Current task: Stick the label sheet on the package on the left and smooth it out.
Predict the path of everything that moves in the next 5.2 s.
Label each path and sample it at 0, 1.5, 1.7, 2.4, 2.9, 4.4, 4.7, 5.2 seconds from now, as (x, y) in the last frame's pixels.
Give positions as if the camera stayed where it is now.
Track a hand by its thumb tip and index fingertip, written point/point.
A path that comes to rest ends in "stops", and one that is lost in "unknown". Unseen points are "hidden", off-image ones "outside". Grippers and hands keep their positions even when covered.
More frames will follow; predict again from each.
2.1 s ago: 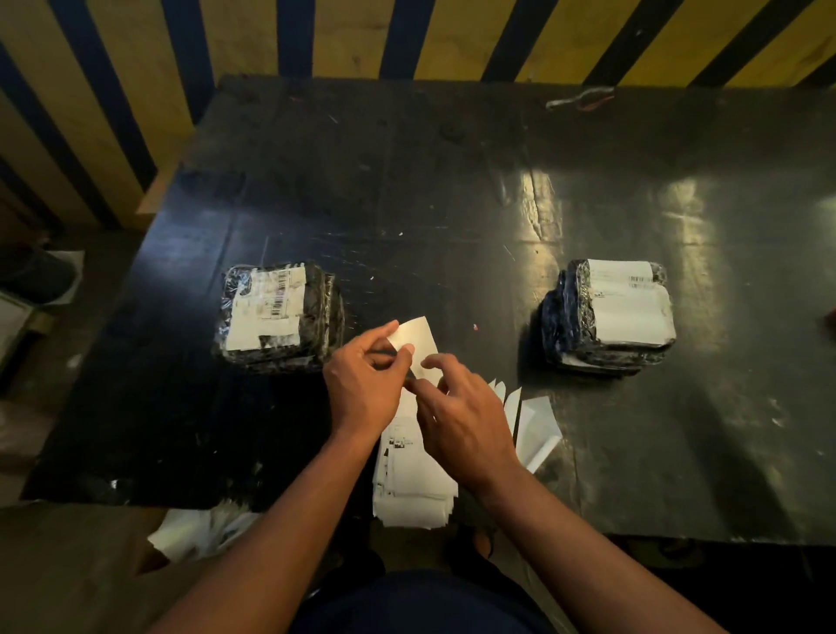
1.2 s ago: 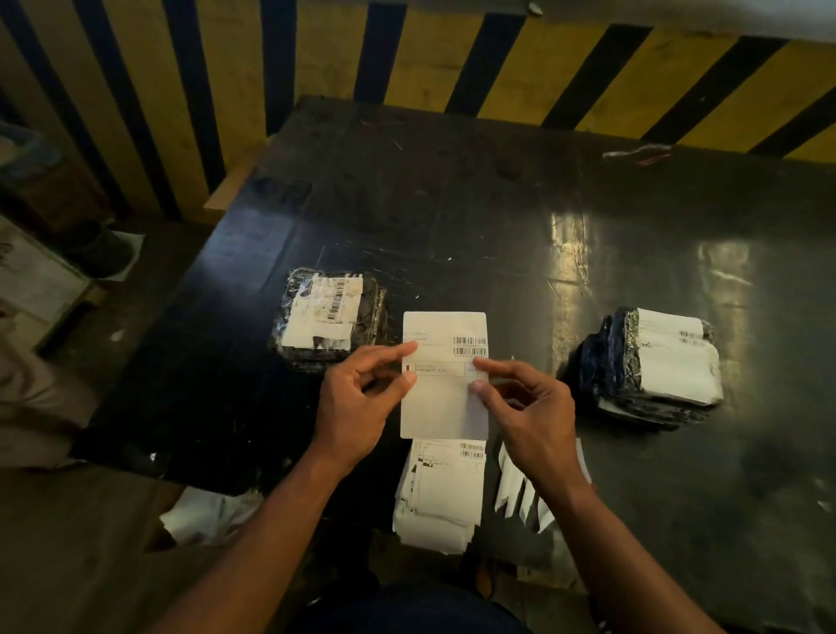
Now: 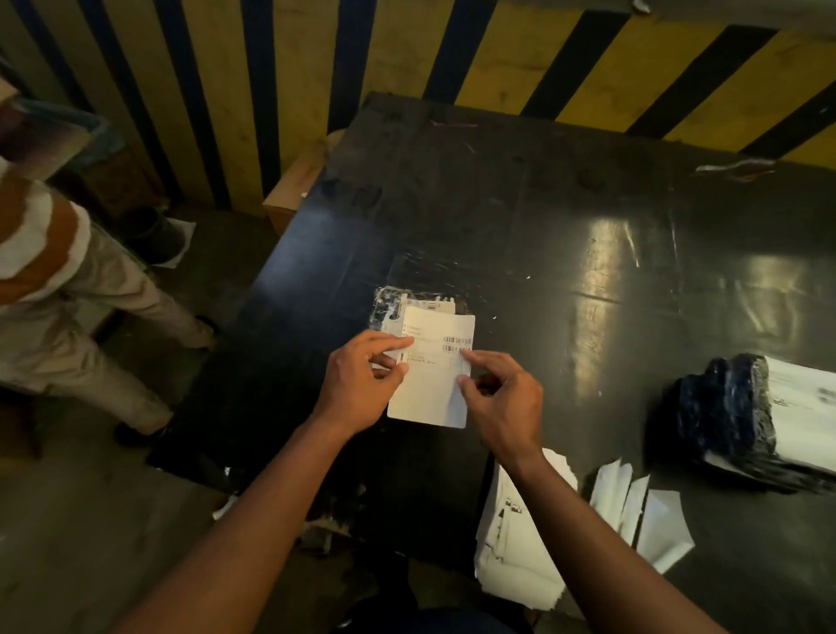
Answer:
white barcode label: (432, 367) (412, 336) stops
left hand: (403, 367)/(407, 334) (393, 349)/(406, 319) (392, 350)/(404, 317) (393, 350)/(402, 316) (392, 351)/(402, 317) (365, 425)/(378, 362) (401, 403)/(408, 344) (411, 365)/(424, 321)
right hand: (459, 376)/(467, 353) (430, 368)/(422, 334) (428, 358)/(433, 319) (422, 341)/(420, 305) (419, 359)/(417, 327) (429, 387)/(429, 349) stops

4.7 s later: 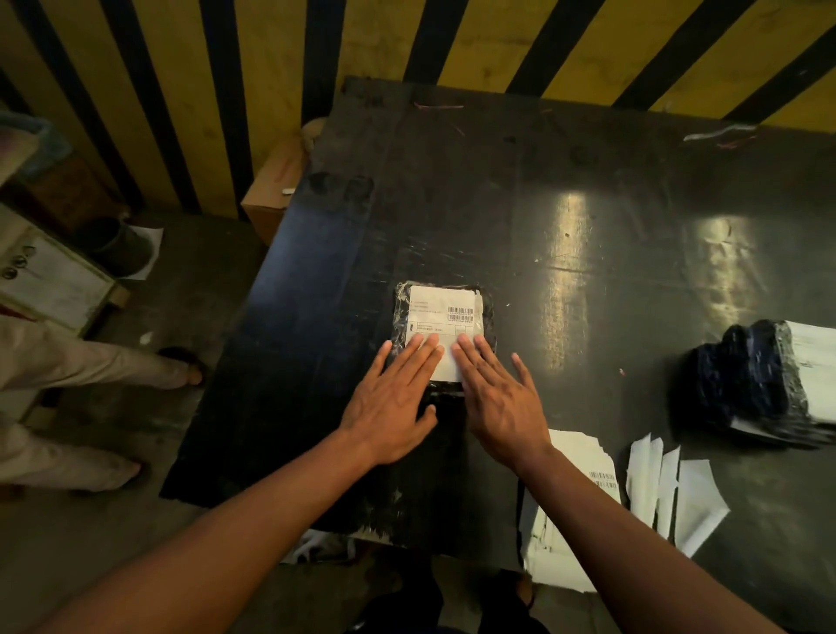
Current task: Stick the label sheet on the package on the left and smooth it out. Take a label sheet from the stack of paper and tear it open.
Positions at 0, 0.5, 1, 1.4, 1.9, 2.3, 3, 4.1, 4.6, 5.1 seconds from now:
white barcode label: (440, 333) (440, 333) (440, 333) (440, 333) (438, 334) (444, 312) (677, 349) outside stops
black plastic-wrapped package: (440, 336) (440, 336) (440, 336) (440, 336) (438, 337) (443, 319) (670, 353) outside stops
white barcode label: (579, 490) (579, 490) (579, 490) (579, 490) (579, 490) (579, 490) (579, 490) (579, 490) (579, 493) (616, 505)
left hand: (436, 405)/(438, 342) (443, 363)/(451, 316) (442, 339)/(437, 293) (428, 317)/(424, 274) (423, 357)/(409, 301) (432, 317)/(409, 281) (584, 388)/(566, 321) (559, 463)/(554, 425) (556, 512)/(553, 463) (557, 510)/(553, 460)
right hand: (467, 381)/(461, 342) (468, 381)/(460, 343) (466, 381)/(458, 343) (464, 380)/(458, 343) (457, 347)/(468, 305) (457, 315)/(474, 289) (615, 376)/(621, 335) (640, 471)/(643, 460) (606, 503)/(617, 489) (640, 498)/(640, 483)

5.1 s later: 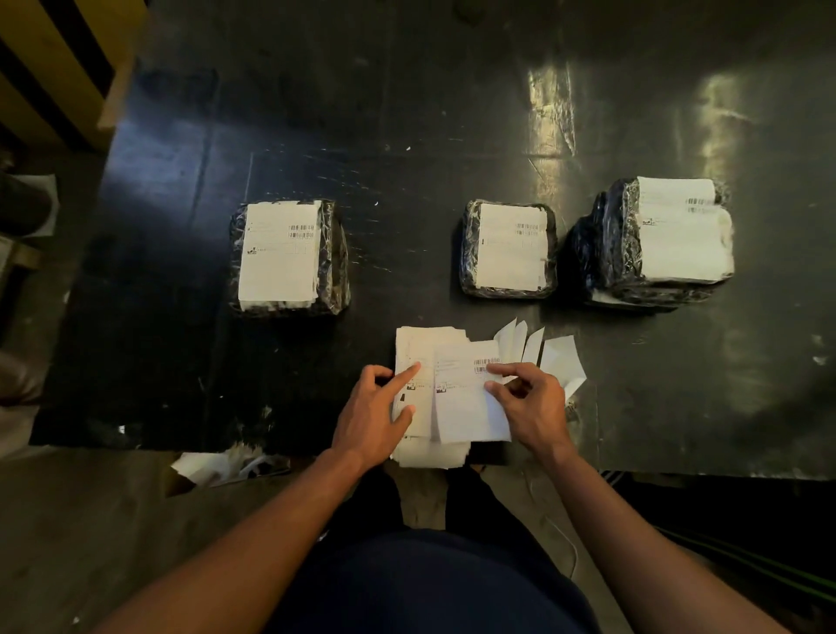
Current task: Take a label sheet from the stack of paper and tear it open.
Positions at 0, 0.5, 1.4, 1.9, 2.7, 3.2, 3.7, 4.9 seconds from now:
white barcode label: (470, 391) (460, 350) (436, 297) (438, 299) (522, 333) (517, 335) (488, 302) (440, 252)
left hand: (411, 403)/(409, 358) (444, 331)/(441, 283) (437, 314)/(448, 256) (442, 309)/(452, 254) (486, 268)/(483, 234) (495, 271)/(483, 235) (452, 252)/(448, 221) (419, 259)/(403, 228)
right hand: (487, 381)/(490, 367) (488, 346)/(494, 308) (545, 238)/(548, 211) (542, 238)/(549, 215) (509, 251)/(529, 229) (501, 258)/(524, 229) (508, 263)/(521, 251) (490, 263)/(527, 218)

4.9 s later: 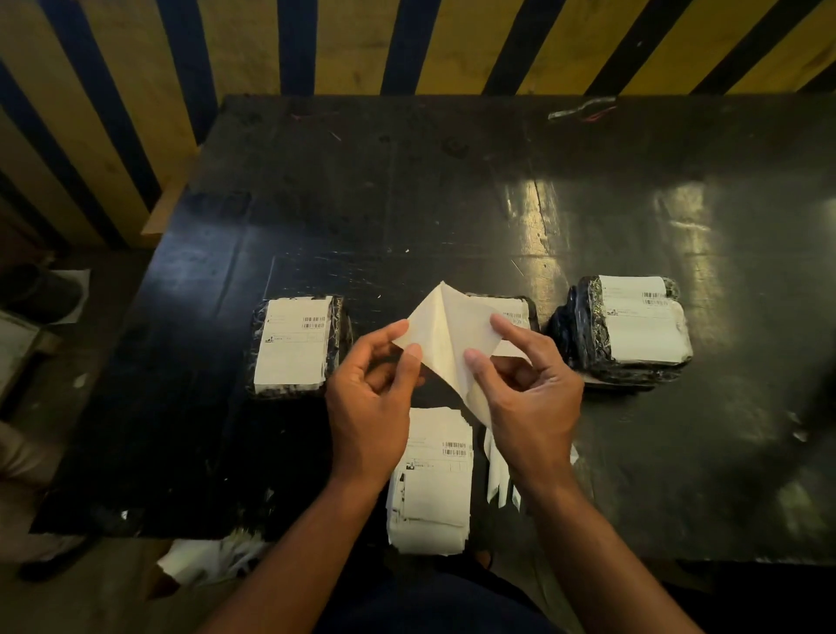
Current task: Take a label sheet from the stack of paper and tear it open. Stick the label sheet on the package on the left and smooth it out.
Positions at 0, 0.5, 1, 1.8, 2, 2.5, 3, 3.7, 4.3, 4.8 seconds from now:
white barcode label: (432, 342) (428, 365) (395, 402) (449, 429) (448, 413) (420, 383) (426, 407) (350, 409) (296, 375) (287, 347)
translucent white backing paper: (475, 342) (483, 367) (592, 376) (549, 442) (540, 445) stops
left hand: (414, 349)/(401, 324) (419, 381)/(392, 339) (369, 404)/(350, 358) (420, 426)/(403, 373) (422, 411)/(402, 358) (414, 383)/(380, 346) (395, 393)/(386, 359) (324, 415)/(321, 384) (273, 390)/(270, 351) (262, 356)/(266, 323)
right hand: (472, 352)/(499, 316) (486, 380)/(516, 336) (585, 408)/(618, 373) (533, 448)/(541, 422) (517, 411)/(520, 394) (433, 441)/(413, 413) (449, 394)/(450, 369) (388, 416)/(383, 385) (321, 384)/(328, 353) (308, 354)/(318, 330)

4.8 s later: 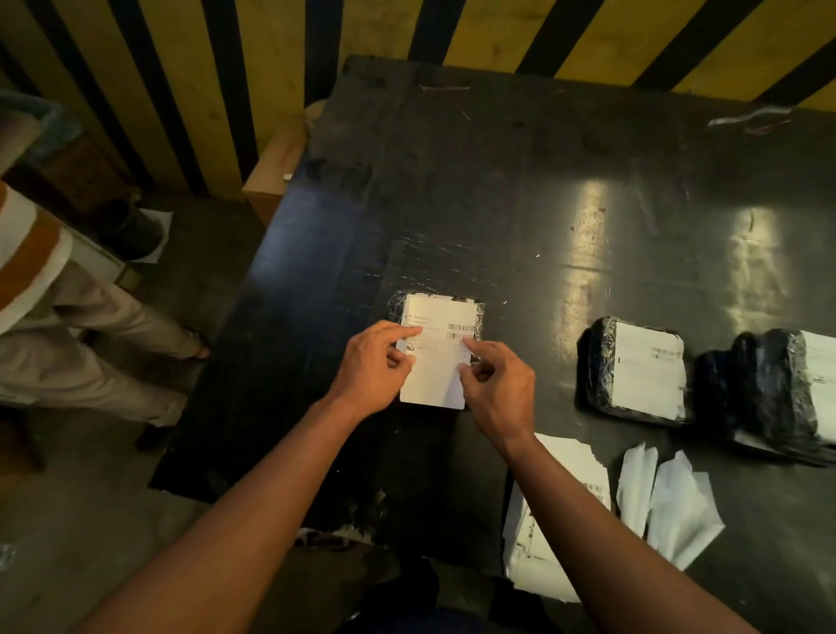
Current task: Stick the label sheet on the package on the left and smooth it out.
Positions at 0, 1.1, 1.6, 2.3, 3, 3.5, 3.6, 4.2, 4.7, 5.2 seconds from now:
left hand: (409, 358)/(416, 323) (404, 347)/(410, 316) (402, 350)/(405, 318) (407, 371)/(413, 327) (408, 371)/(415, 327) (406, 372)/(415, 330) (406, 372)/(415, 330) (423, 433)/(427, 371) (421, 416)/(428, 356) (426, 389)/(433, 336)
right hand: (459, 364)/(469, 340) (449, 352)/(462, 327) (448, 354)/(463, 330) (441, 343)/(454, 302) (451, 363)/(450, 322) (427, 396)/(425, 357) (426, 417)/(421, 374) (447, 391)/(445, 352) stops

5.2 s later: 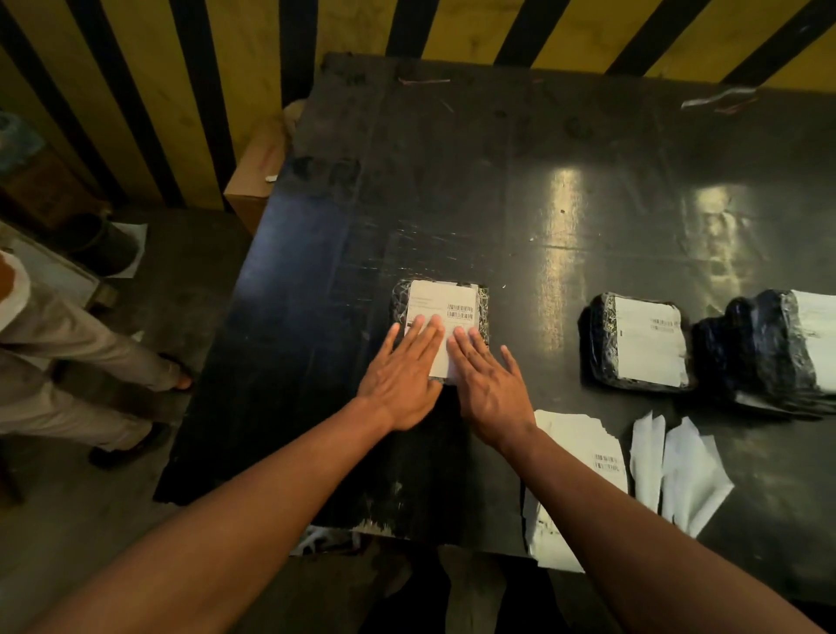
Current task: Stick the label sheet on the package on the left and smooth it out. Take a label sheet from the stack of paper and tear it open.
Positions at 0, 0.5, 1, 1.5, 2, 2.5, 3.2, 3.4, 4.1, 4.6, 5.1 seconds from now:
white barcode label: (440, 329) (440, 329) (440, 329) (440, 327) (449, 304) (547, 306) (675, 327) stops
black plastic-wrapped package: (440, 332) (440, 332) (440, 332) (440, 330) (447, 314) (545, 310) (670, 331) (678, 335) stops
white barcode label: (581, 471) (581, 471) (581, 471) (581, 471) (581, 471) (581, 471) (581, 471) (581, 471) (587, 479) (645, 472) (699, 414)
left hand: (438, 374)/(441, 320) (430, 344)/(429, 295) (425, 330)/(411, 280) (431, 360)/(400, 299) (439, 321)/(407, 271) (537, 341)/(505, 269) (646, 373)/(623, 301) (608, 398)/(598, 341) (562, 506)/(562, 450) (578, 483)/(564, 424) (713, 411)/(726, 367)
right hand: (462, 374)/(456, 334) (459, 373)/(456, 332) (457, 370)/(455, 329) (447, 343)/(459, 298) (463, 313)/(476, 287) (556, 331)/(576, 290) (675, 363)/(695, 318) (694, 400)/(706, 361) (614, 490)/(621, 473) (665, 471)/(667, 439) (772, 431)/(779, 388)

